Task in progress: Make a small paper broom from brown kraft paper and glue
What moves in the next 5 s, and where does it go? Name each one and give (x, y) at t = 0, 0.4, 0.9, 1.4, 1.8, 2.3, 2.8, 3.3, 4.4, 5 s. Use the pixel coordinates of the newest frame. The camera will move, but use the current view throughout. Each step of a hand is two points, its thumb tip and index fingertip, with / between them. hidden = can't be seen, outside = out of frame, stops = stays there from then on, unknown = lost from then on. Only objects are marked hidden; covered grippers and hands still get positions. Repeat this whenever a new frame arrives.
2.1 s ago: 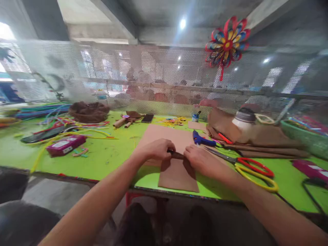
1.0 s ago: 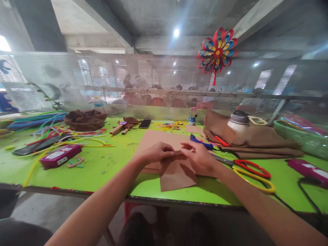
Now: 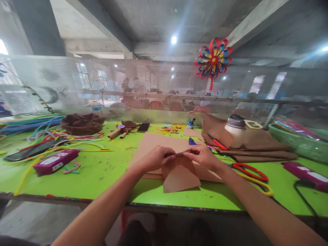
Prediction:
small pleated brown kraft paper sheet: (180, 173) (181, 174) (182, 175) (184, 173) (183, 171) (182, 169) (189, 192) (179, 175) (178, 179) (177, 174)
left hand: (175, 158)/(177, 160) (177, 159)/(179, 160) (174, 160)/(172, 165) (175, 157)/(170, 164) (172, 156)/(169, 163) (173, 152)/(170, 159) (179, 161)/(180, 163) (172, 145)/(174, 148) (177, 163)/(176, 165) (176, 163)/(176, 164)
right hand: (184, 156)/(181, 157) (183, 156)/(181, 160) (184, 157)/(182, 159) (184, 153)/(188, 158) (187, 151)/(193, 158) (188, 150)/(190, 156) (194, 166)/(182, 151) (186, 158)/(182, 160) (180, 163)/(180, 165) (182, 163)/(183, 164)

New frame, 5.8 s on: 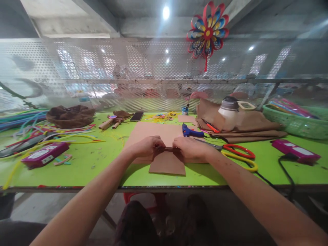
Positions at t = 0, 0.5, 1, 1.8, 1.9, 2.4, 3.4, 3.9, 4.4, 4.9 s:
small pleated brown kraft paper sheet: (167, 161) (168, 163) (169, 162) (164, 161) (164, 162) (166, 157) (173, 156) (175, 156) (176, 154) (173, 156)
left hand: (159, 149)/(165, 150) (168, 149)/(167, 150) (159, 149)/(162, 151) (168, 139)/(159, 148) (168, 141)/(159, 150) (166, 141)/(164, 147) (168, 144)/(168, 146) (166, 144)/(166, 147) (164, 146)/(162, 152) (167, 144)/(167, 147)
right hand: (178, 153)/(177, 152) (176, 152)/(177, 153) (179, 153)/(178, 153) (173, 149)/(173, 149) (173, 148)/(172, 148) (172, 140)/(170, 144) (174, 141)/(173, 142) (175, 140)/(176, 141) (175, 140)/(178, 142) (172, 141)/(177, 144)

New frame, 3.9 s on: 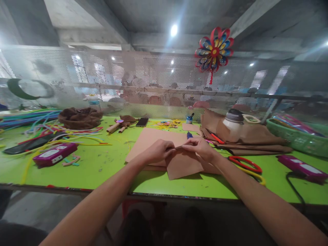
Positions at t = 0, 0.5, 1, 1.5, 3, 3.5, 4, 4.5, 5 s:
small pleated brown kraft paper sheet: (182, 164) (183, 162) (180, 164) (176, 163) (184, 181) (169, 162) (174, 173) (173, 171) (171, 169)
left hand: (174, 151)/(174, 154) (172, 153)/(169, 158) (176, 151)/(174, 154) (173, 149)/(171, 154) (176, 155)/(172, 159) (174, 148)/(176, 152) (175, 157)/(173, 158) (174, 158)/(172, 158) (172, 158)/(171, 158)
right hand: (183, 147)/(183, 148) (184, 148)/(186, 149) (180, 149)/(185, 151) (181, 148)/(184, 152) (191, 160)/(176, 146) (185, 155)/(180, 156) (176, 159)/(175, 160) stops

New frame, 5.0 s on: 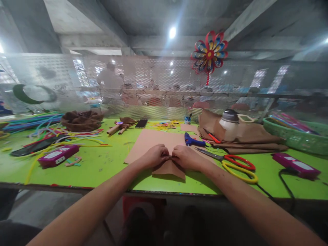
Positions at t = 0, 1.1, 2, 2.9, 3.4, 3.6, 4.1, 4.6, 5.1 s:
small pleated brown kraft paper sheet: (169, 168) (169, 167) (170, 169) (171, 168) (171, 168) (171, 167) (166, 163) (173, 161) (176, 157)
left hand: (169, 158)/(168, 158) (162, 159)/(171, 158) (167, 158)/(166, 159) (165, 161)/(165, 163) (161, 163)/(166, 163) (159, 147)/(167, 146) (170, 149)/(163, 155) (173, 148)/(171, 151) (172, 148)/(174, 148)
right hand: (173, 158)/(175, 159) (183, 164)/(180, 162) (176, 160)/(177, 161) (180, 162)/(179, 163) (182, 163)/(180, 165) (182, 159)/(180, 161) (178, 154)/(173, 152) (176, 146)/(177, 150) (179, 146)/(177, 145)

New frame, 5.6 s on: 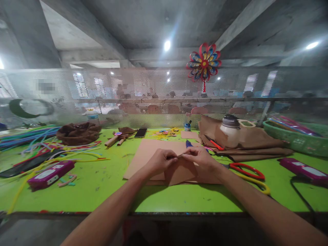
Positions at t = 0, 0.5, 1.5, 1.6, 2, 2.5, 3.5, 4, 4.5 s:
small pleated brown kraft paper sheet: (180, 170) (184, 171) (178, 163) (179, 166) (180, 172) (173, 179) (177, 184) stops
left hand: (177, 160)/(178, 162) (176, 162)/(176, 166) (171, 156)/(166, 162) (172, 157)/(168, 164) (181, 170)/(186, 176) (172, 158)/(173, 162) (178, 173)/(178, 173) (174, 171)/(174, 171) (175, 171)/(173, 173)
right hand: (182, 157)/(181, 158) (186, 156)/(186, 159) (191, 145)/(185, 153) (188, 154)/(181, 150) (187, 170)/(181, 167) (179, 172)/(185, 172) (180, 174)/(181, 172) stops

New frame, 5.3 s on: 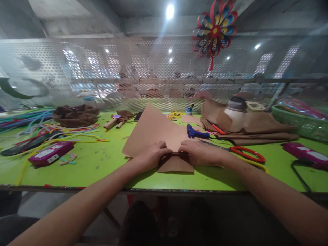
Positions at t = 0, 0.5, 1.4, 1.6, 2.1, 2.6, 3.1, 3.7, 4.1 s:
small pleated brown kraft paper sheet: (175, 163) (176, 163) (174, 164) (170, 163) (171, 160) (174, 156) (177, 154) (179, 154) (182, 153)
left hand: (168, 156)/(174, 156) (169, 155)/(172, 154) (161, 156)/(166, 158) (167, 145)/(164, 154) (173, 148)/(170, 155) (175, 146)/(175, 151) (176, 148)/(178, 149) (176, 146)/(179, 147) (174, 148)/(176, 151)
right hand: (185, 158)/(183, 158) (179, 154)/(181, 155) (184, 156)/(183, 158) (181, 154)/(181, 156) (179, 150)/(176, 150) (180, 142)/(180, 150) (181, 144)/(179, 145) (181, 144)/(180, 145) (183, 142)/(182, 144)

